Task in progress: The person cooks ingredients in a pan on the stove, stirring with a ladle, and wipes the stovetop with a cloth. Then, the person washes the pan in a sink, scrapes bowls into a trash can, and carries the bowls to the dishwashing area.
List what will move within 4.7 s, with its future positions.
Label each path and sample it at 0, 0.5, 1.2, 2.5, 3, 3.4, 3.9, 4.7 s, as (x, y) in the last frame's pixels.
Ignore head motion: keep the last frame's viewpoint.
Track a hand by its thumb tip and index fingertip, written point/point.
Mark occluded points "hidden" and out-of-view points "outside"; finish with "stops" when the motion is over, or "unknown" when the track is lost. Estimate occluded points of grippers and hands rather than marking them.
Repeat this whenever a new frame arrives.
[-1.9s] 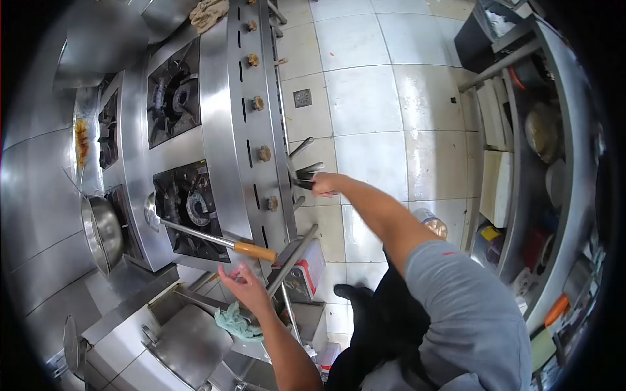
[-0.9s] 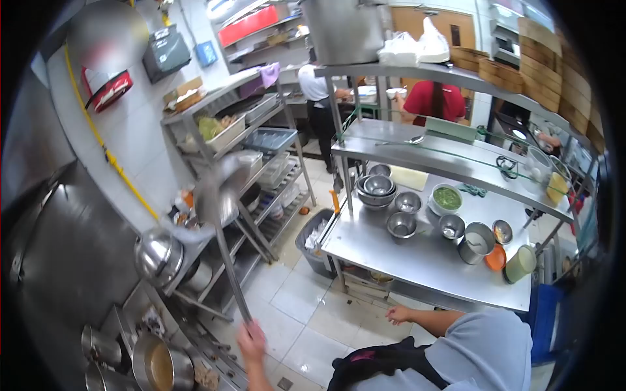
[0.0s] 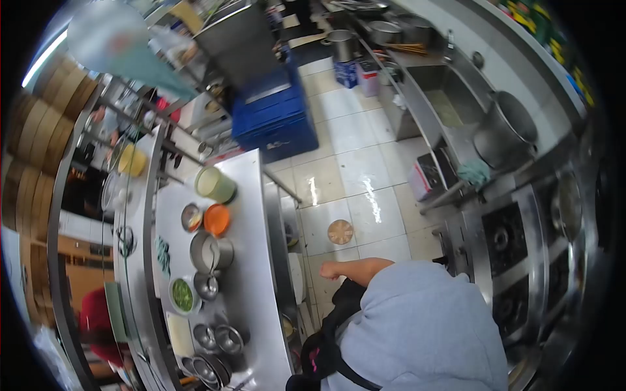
shallow white dish: hidden hidden hidden (251, 293) (251, 293) (251, 293) (260, 300) (282, 264)

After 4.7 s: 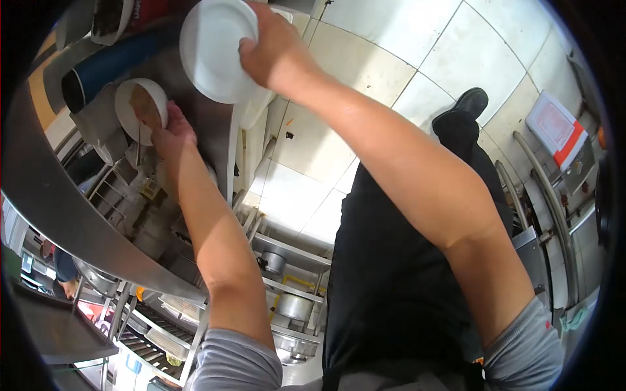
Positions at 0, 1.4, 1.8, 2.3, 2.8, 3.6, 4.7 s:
shallow white dish: (221, 50) hidden hidden hidden hidden (131, 115) outside
white bowl with orange food scraps: (141, 110) (235, 299) (209, 248) (215, 251) (203, 360) (71, 233) outside
metal spoon: (139, 145) (231, 315) (206, 271) (204, 269) (209, 335) (102, 253) outside
left hand: (149, 116)/(156, 106) (229, 321)/(234, 315) (203, 273)/(208, 269) (200, 273)/(204, 269) (205, 343)/(214, 337) (91, 261)/(102, 245) outside/(254, 372)
right hand: (246, 39)/(250, 8) (240, 296)/(234, 282) (204, 248)/(204, 234) (215, 247)/(218, 238) (214, 351)/(195, 331) (168, 210)/(183, 183) outside

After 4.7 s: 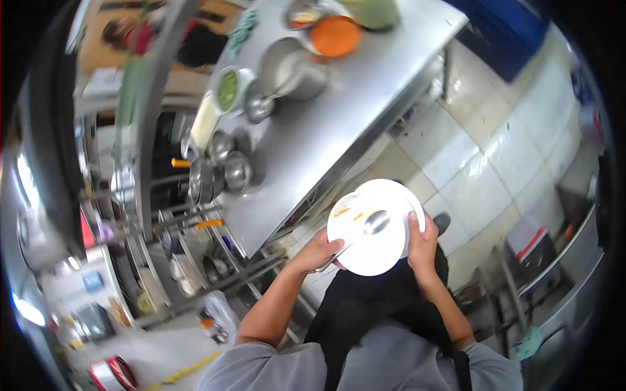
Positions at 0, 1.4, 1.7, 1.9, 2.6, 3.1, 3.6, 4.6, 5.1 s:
shallow white dish: (399, 207) (211, 256) (201, 250) (184, 229) (155, 164) (158, 139) (161, 129) (161, 137) (159, 175)
white bowl with orange food scraps: (367, 234) (210, 265) (201, 255) (184, 234) (154, 169) (156, 144) (160, 135) (161, 141) (160, 180)
metal spoon: (356, 240) (211, 275) (203, 264) (186, 243) (155, 176) (149, 155) hidden hidden hidden
left hand: (343, 242)/(346, 229) (205, 272)/(208, 262) (198, 262)/(200, 255) (182, 242)/(184, 235) (152, 176)/(154, 172) (153, 151)/(157, 147) (157, 138)/(160, 136) (158, 146)/(162, 145) (157, 186)/(160, 186)
right hand: (411, 213)/(407, 204) (245, 139)/(245, 133) (242, 136)/(257, 124) (248, 232)/(251, 222) (229, 207)/(229, 201) (150, 156)/(150, 155) (123, 114)/(126, 115) (131, 121)/(132, 121) (182, 113)/(186, 114)

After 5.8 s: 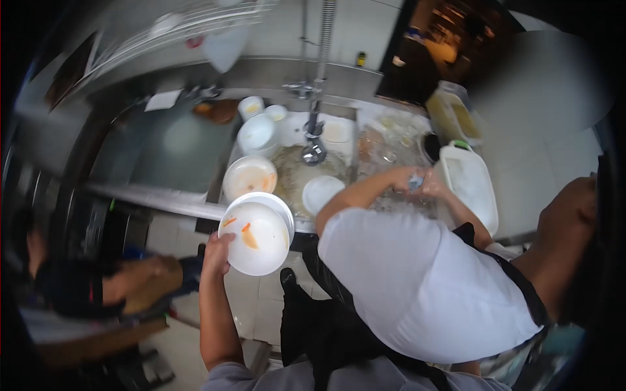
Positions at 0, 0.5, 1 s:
shallow white dish: (266, 215) (325, 193) hidden
white bowl with orange food scraps: (254, 239) (313, 197) (358, 178)
left hand: (233, 233)/(235, 225) (298, 183)/(300, 181) (346, 167)/(347, 170)
right hand: (445, 338)/(441, 337) outside outside

